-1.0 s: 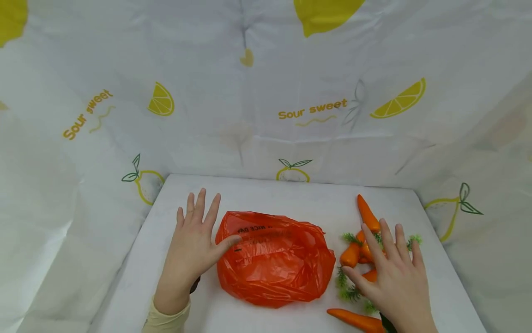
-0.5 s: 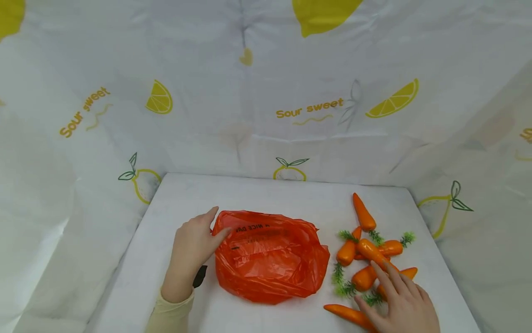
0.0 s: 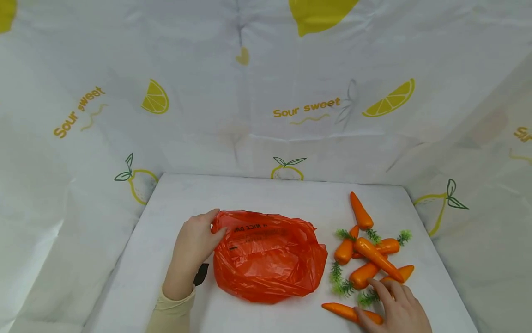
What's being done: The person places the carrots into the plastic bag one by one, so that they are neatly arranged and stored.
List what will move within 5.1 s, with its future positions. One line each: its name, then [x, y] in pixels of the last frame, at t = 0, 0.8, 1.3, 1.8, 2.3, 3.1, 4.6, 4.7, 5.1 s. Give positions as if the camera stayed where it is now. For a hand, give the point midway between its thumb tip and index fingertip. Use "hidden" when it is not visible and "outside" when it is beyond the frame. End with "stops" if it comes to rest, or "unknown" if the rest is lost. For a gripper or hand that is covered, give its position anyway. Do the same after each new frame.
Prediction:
orange toy carrot with broad dark green leaves: [351, 314] [353, 316] [350, 316] [354, 315] [371, 284] [353, 253] [299, 237] [296, 237] [288, 239]
right hand: [366, 300] [357, 318] [355, 321] [360, 321] [377, 291] [360, 258] [311, 241] [308, 242] [299, 243]

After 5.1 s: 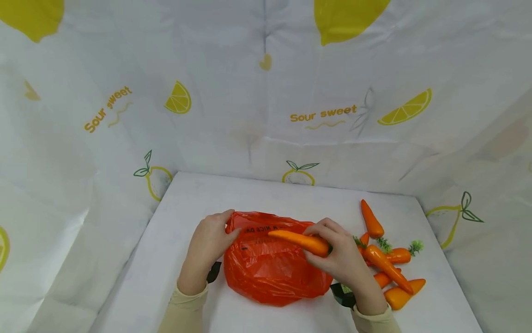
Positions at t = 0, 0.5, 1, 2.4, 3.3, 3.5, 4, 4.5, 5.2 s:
orange toy carrot with broad dark green leaves: [301, 240] [291, 244] [281, 248] [269, 257] [265, 262] [265, 263] [264, 263] [264, 263] [270, 266]
right hand: [311, 246] [299, 249] [290, 253] [278, 263] [271, 267] [271, 268] [271, 267] [271, 260] [295, 248]

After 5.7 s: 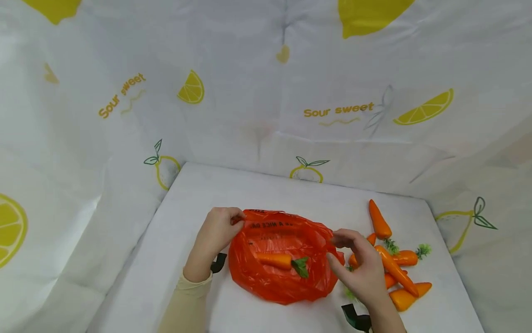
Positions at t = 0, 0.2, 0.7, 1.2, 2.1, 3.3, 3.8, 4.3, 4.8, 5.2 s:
light orange toy carrot with feathery leaves: [407, 296] [407, 296] [407, 296] [407, 296] [407, 296] [410, 294] [407, 292] [402, 296] [399, 292] [394, 273]
right hand: [336, 245] [345, 248] [362, 261] [367, 277] [369, 292] [399, 308] [396, 303] [394, 305] [388, 299] [379, 278]

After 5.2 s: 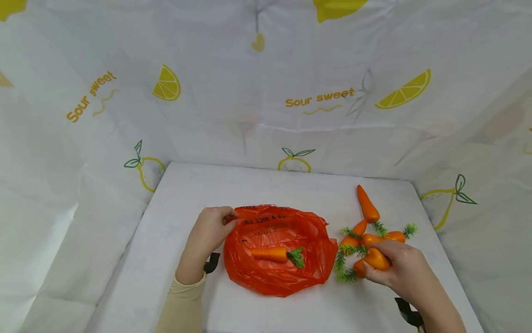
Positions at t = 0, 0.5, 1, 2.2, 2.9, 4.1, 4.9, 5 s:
light orange toy carrot with feathery leaves: [379, 259] [348, 241] [306, 223] [259, 235] [259, 240] [261, 241] [270, 246] [270, 246]
right hand: [370, 261] [342, 242] [301, 229] [259, 241] [260, 247] [254, 244] [309, 225] [320, 223]

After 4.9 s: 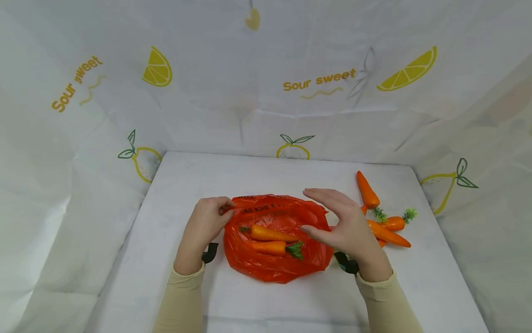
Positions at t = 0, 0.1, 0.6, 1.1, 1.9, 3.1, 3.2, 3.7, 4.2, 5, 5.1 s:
orange toy carrot with feathery leaves: [386, 234] [386, 234] [386, 234] [386, 234] [377, 230] [377, 229] [377, 228] [380, 221] [374, 211] [337, 203] [331, 203]
right hand: [309, 213] [320, 211] [372, 212] [380, 218] [374, 227] [376, 229] [378, 228] [380, 221] [373, 211] [336, 206] [330, 207]

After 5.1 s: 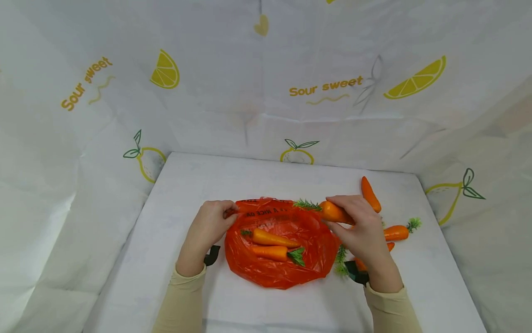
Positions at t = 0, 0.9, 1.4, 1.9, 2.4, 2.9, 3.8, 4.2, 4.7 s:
orange toy carrot with feathery leaves: [335, 212] [282, 223] [273, 227] [271, 227] [271, 226] [272, 225] stops
right hand: [333, 213] [278, 225] [270, 228] [269, 228] [269, 229] [270, 227] [268, 225] [270, 224] [288, 216]

